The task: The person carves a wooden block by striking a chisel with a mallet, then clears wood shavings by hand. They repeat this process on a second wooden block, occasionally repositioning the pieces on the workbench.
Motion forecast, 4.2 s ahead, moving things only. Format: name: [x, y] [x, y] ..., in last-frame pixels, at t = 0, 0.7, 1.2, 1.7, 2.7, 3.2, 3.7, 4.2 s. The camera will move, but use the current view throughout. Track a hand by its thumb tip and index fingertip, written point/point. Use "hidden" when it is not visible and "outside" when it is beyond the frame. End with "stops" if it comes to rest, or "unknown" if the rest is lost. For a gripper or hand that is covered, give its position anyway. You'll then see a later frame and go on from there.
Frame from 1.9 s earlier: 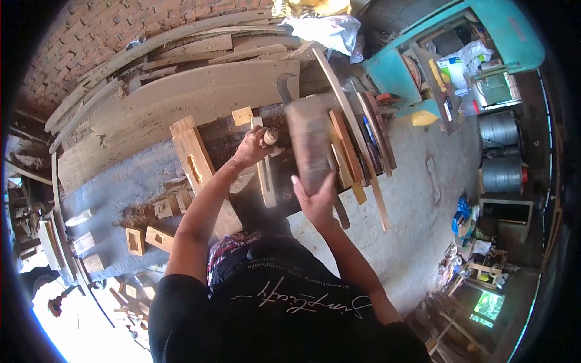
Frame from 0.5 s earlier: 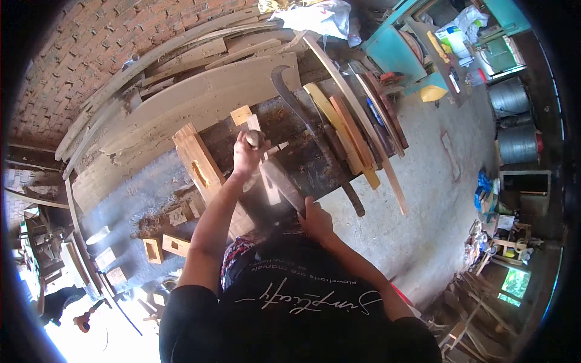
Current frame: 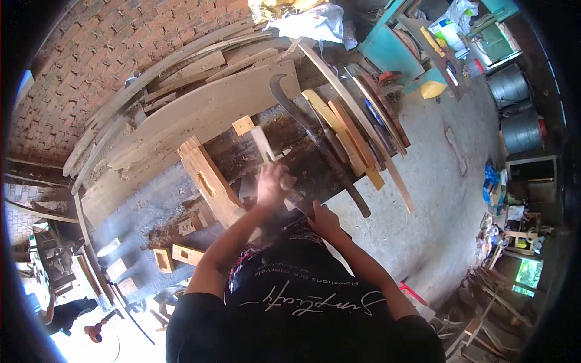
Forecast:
dark wooden mallet: [300, 203] [304, 195] [300, 197] [297, 199] [290, 191] [286, 185] [314, 181] [270, 141]
wooden-handled chisel: [285, 182] [276, 159] [266, 161] [260, 157] [256, 152] [257, 153] [252, 160] [265, 174]
left hand: [289, 176]/[283, 167] [290, 157]/[281, 153] [281, 161]/[273, 158] [275, 158]/[269, 158] [273, 154]/[267, 151] [274, 150]/[269, 146] [270, 159]/[266, 153] [280, 170]/[275, 166]
right hand: [308, 220]/[315, 205] [313, 219]/[322, 202] [314, 220]/[321, 201] [311, 219]/[317, 202] [306, 204]/[306, 191] [300, 191]/[298, 180] [327, 206]/[335, 187] [301, 156]/[297, 136]

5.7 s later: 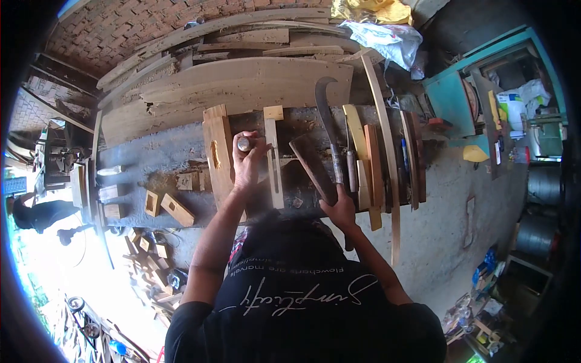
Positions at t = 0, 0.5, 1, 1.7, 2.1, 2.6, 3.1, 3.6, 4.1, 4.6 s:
dark wooden mallet: [316, 174] [326, 180] [299, 174] [343, 186] [324, 170] [318, 161] [314, 196] [294, 197] [309, 196] [291, 147]
wooden-handled chisel: [244, 145] [270, 154] [274, 154] [281, 153] [272, 149] [271, 148] [268, 143] [243, 109] [261, 122] hidden
left hand: [261, 142]/[254, 134] [284, 159]/[273, 144] [277, 155]/[273, 143] [290, 158]/[286, 147] [282, 154]/[277, 144] [280, 154]/[276, 142] [282, 151]/[275, 145] [262, 106]/[260, 111] [279, 127]/[271, 129] [282, 133]/[281, 123]
right hand: [322, 201]/[334, 187] [316, 206]/[330, 191] [307, 208]/[317, 193] [312, 213]/[328, 198] [307, 208]/[326, 190] [303, 205]/[319, 185] [316, 221]/[329, 202] [303, 222]/[314, 207] [312, 223]/[324, 206] [301, 178]/[314, 155]

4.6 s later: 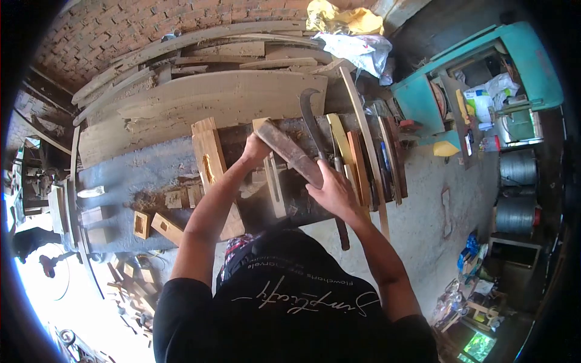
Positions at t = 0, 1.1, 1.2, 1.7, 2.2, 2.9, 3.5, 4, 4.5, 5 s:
dark wooden mallet: [292, 156] [300, 146] [293, 154] [321, 182] [314, 180] [315, 186] stops
wooden-handled chisel: hidden [268, 140] [264, 140] [236, 137] [259, 191] [265, 187] [266, 202] [253, 209] [238, 217] [248, 216]
left hand: [277, 143]/[276, 133] [282, 150]/[276, 135] [283, 149]/[278, 137] [256, 137]/[249, 133] [268, 190]/[267, 180] [275, 187]/[273, 178] [277, 201]/[277, 192] [268, 208]/[263, 201] [251, 216]/[246, 209] [258, 215]/[257, 206]
right hand: [309, 184]/[319, 161] [305, 182]/[319, 160] [306, 185]/[320, 163] [320, 205]/[332, 190] [309, 199]/[324, 189] [456, 271]/[435, 216] [396, 312]/[365, 281] [312, 340]/[287, 327] [279, 356]/[263, 348] outside/[241, 360]

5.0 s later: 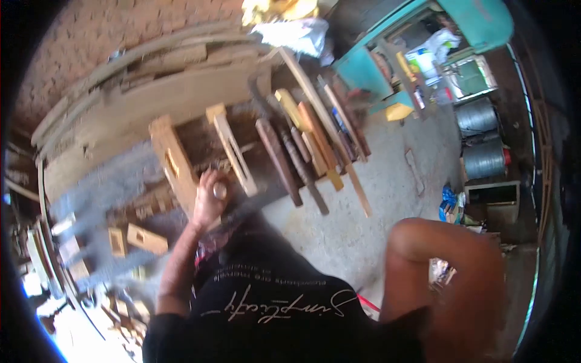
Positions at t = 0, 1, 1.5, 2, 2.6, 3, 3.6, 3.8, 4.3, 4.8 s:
wooden-handled chisel: [220, 191] [262, 178] [283, 172] [323, 177] [328, 147] [329, 140] stops
right hand: [263, 331]/[251, 322] [130, 319]/[130, 296] [204, 303]/[203, 273] [328, 167]/[321, 173] [325, 155]/[331, 144] [331, 149]/[336, 138] [306, 174]/[307, 162] [291, 176]/[292, 164] [275, 172]/[283, 155] [283, 180]/[291, 165]

